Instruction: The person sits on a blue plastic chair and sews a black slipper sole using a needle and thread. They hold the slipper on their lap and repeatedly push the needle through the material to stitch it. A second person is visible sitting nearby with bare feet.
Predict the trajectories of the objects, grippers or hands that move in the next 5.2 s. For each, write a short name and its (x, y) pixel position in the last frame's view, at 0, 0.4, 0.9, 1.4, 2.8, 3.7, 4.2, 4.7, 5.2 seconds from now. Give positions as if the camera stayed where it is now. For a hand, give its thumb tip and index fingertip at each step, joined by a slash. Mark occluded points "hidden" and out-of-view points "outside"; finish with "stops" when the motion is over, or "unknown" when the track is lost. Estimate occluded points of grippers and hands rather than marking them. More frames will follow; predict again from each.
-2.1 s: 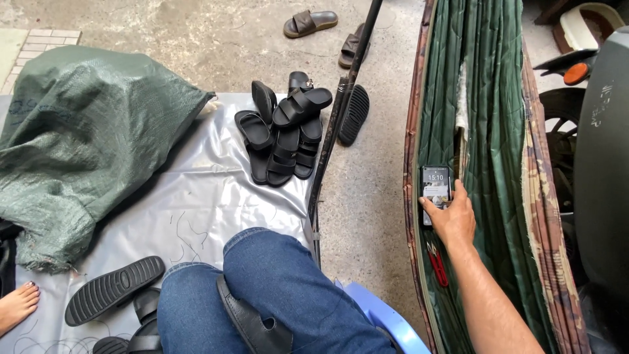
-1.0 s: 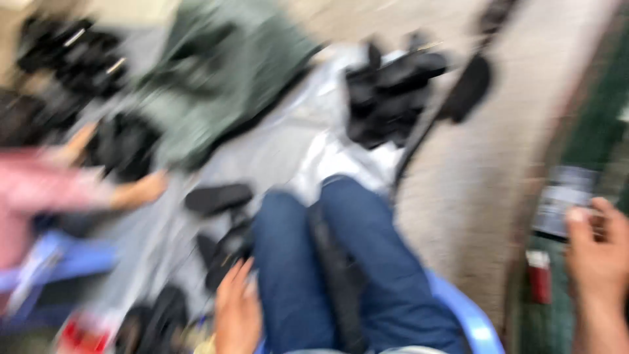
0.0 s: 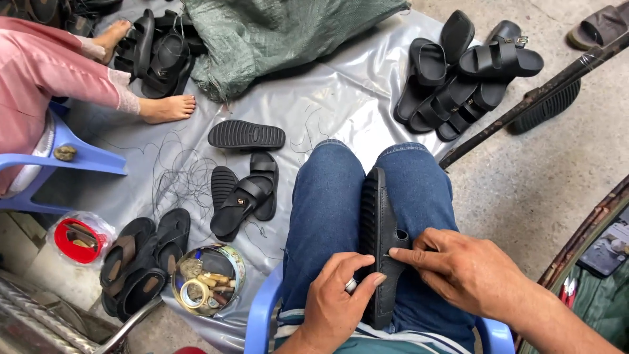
black slide slipper: (382, 246) (381, 245) (378, 245) (370, 238) (384, 246) stops
sewing awl needle: (389, 256) (386, 254) (381, 254) (376, 253) hidden hidden (433, 257) (433, 249) (402, 253)
black sewing thread: hidden hidden hidden hidden (419, 256) hidden hidden hidden (365, 258)
left hand: (380, 277)/(371, 259) (379, 275)/(370, 258) (378, 274)/(375, 260) (380, 276)/(376, 263) (400, 272)/(403, 250) (385, 291)/(385, 288) (354, 285)/(363, 288) (361, 271)/(372, 238) (281, 222)/(285, 217)
right hand: (423, 271)/(392, 251) (421, 272)/(389, 251) (409, 276)/(390, 250) (399, 265)/(386, 256) (467, 286)/(429, 247) (421, 279)/(426, 284) (420, 264)/(420, 256) (413, 243)/(403, 235) (437, 272)/(405, 247)

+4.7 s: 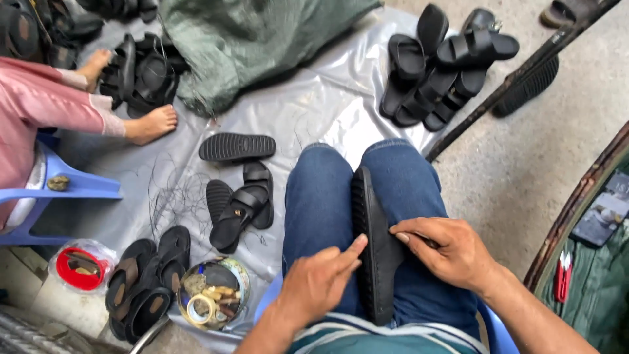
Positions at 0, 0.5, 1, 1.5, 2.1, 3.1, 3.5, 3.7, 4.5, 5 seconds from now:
black slide slipper: (377, 245) (374, 245) (371, 244) (371, 244) (365, 241) (369, 244) (371, 245) stops
sewing awl needle: (423, 239) (394, 246) (381, 245) (375, 245) (367, 245) hidden hidden hidden (407, 259) (406, 252)
black sewing thread: hidden (359, 255) hidden hidden hidden (360, 254) (408, 243) (406, 250) (383, 260) (388, 251)
left hand: (356, 269)/(364, 235) (273, 230)/(277, 224) (372, 268)/(366, 251) (371, 268)/(367, 253) (372, 270)/(365, 253) (353, 269)/(367, 239) (375, 264)/(380, 233) (386, 260)/(386, 241) (387, 279)/(387, 273) (353, 272)/(354, 241)
right hand: (403, 236)/(393, 228) (429, 262)/(396, 241) (415, 258)/(381, 240) (407, 267)/(383, 239) (389, 253)/(376, 242) (403, 264)/(378, 244) (459, 260)/(420, 229) (454, 263)/(413, 232) (413, 262)/(415, 249) (436, 253)/(433, 219)

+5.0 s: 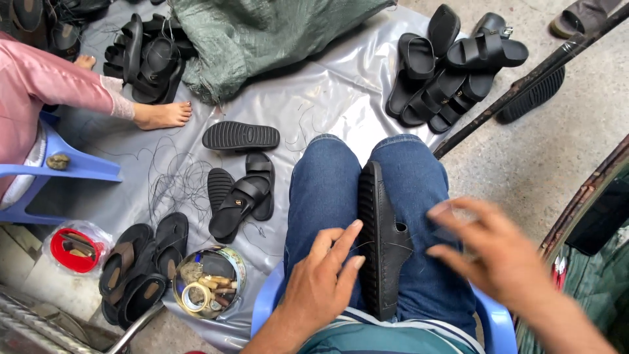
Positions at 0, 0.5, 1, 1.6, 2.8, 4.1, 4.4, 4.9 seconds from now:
sewing awl needle: (413, 247) (414, 238) (423, 238) (388, 239) (385, 240) hidden (454, 248) (412, 251)
black sewing thread: (395, 245) hidden hidden hidden hidden (422, 231) (418, 245) (388, 249)
left hand: (359, 264)/(362, 233) (346, 305)/(360, 312) (346, 257)/(360, 230) (384, 268)/(373, 242) (377, 265)/(371, 248) (376, 258)/(388, 226) (396, 248)/(402, 240) (383, 273)/(387, 264)
right hand: (443, 250)/(441, 216) (400, 234)/(398, 228) (414, 245)/(403, 231) (422, 253)/(389, 233) (408, 247)/(387, 237) (474, 255)/(431, 221) (457, 267)/(433, 213) (415, 259)/(420, 249)

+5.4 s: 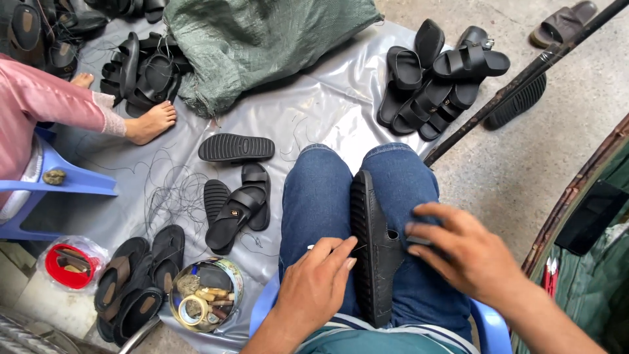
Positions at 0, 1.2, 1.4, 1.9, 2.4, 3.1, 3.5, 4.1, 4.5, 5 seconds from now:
sewing awl needle: (420, 240) (487, 237) (484, 234) (476, 228) (432, 235) (379, 243) (378, 241) (375, 240) stops
black sewing thread: (362, 246) (425, 242) (433, 246) (422, 236) (358, 249) hidden hidden hidden hidden hidden
left hand: (349, 264)/(354, 240) (389, 281)/(357, 219) (385, 276)/(355, 219) (355, 255)/(360, 231) (236, 250)/(256, 250) (372, 262)/(364, 248) (370, 262)/(363, 248) (371, 261)/(368, 250) (371, 263)/(363, 252) (357, 265)/(354, 252)
right hand: (418, 251)/(416, 230) (465, 233)/(450, 227) (483, 233)/(468, 224) (472, 234)/(450, 221) (546, 234)/(544, 213) (410, 252)/(380, 238) (412, 252)/(377, 236) (405, 259)/(384, 235) (398, 248)/(379, 240) (395, 253)/(382, 240)

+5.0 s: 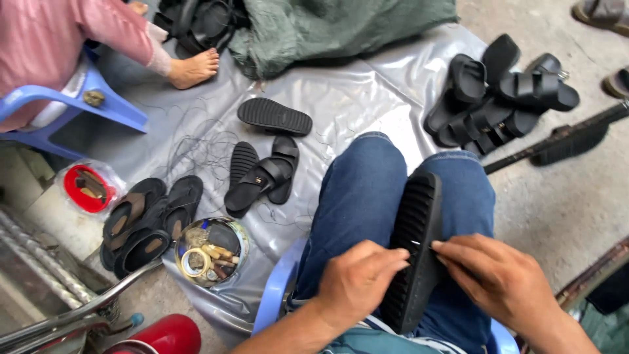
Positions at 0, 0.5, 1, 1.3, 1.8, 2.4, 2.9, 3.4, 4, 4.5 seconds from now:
black slide slipper: (414, 252) (414, 250) (418, 254) stops
sewing awl needle: (423, 244) hidden hidden hidden (463, 266) (465, 261) (466, 257) (468, 254) (433, 243) (429, 241)
black sewing thread: hidden hidden hidden (456, 250) (447, 262) hidden hidden hidden (411, 241) hidden
left hand: (401, 266)/(403, 252) (413, 258)/(419, 250) (405, 264)/(429, 232) (413, 261)/(433, 229) (439, 259)/(438, 259) (403, 285)/(408, 279) (406, 273)/(413, 279) (400, 262)/(418, 236) (391, 244)/(390, 240) (421, 259)/(418, 250)
right hand: (445, 264)/(435, 247) (445, 267)/(431, 243) (448, 269)/(434, 246) (508, 282)/(475, 241) (459, 279)/(449, 242) (533, 265)/(529, 277) (456, 255)/(452, 246) (452, 245)/(442, 233) (464, 266)/(435, 241) (464, 263)/(430, 236)

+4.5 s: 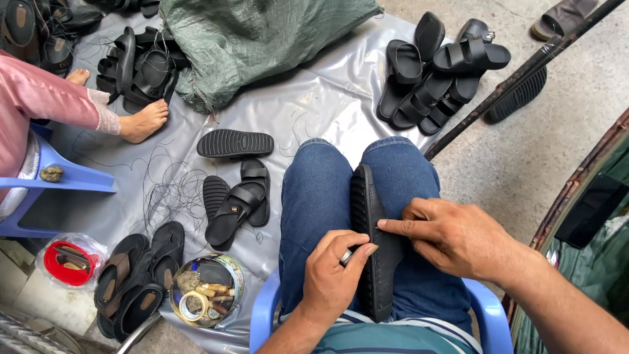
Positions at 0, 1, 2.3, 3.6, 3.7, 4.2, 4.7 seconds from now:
sewing awl needle: (378, 227) (372, 227) (417, 227) (402, 216) (404, 222) (391, 209) (380, 222)
left hand: (372, 247)/(366, 239) (353, 249)/(353, 241) (384, 230)/(387, 226) (348, 280)/(362, 267) (373, 273)/(369, 231) (280, 222)/(292, 233) (376, 246)/(366, 230)
right hand: (414, 239)/(378, 222) (391, 237)/(380, 221) (411, 242)/(396, 218) (392, 218)/(390, 214) (396, 219)/(391, 214) (417, 237)/(392, 213) (415, 234)/(380, 218)

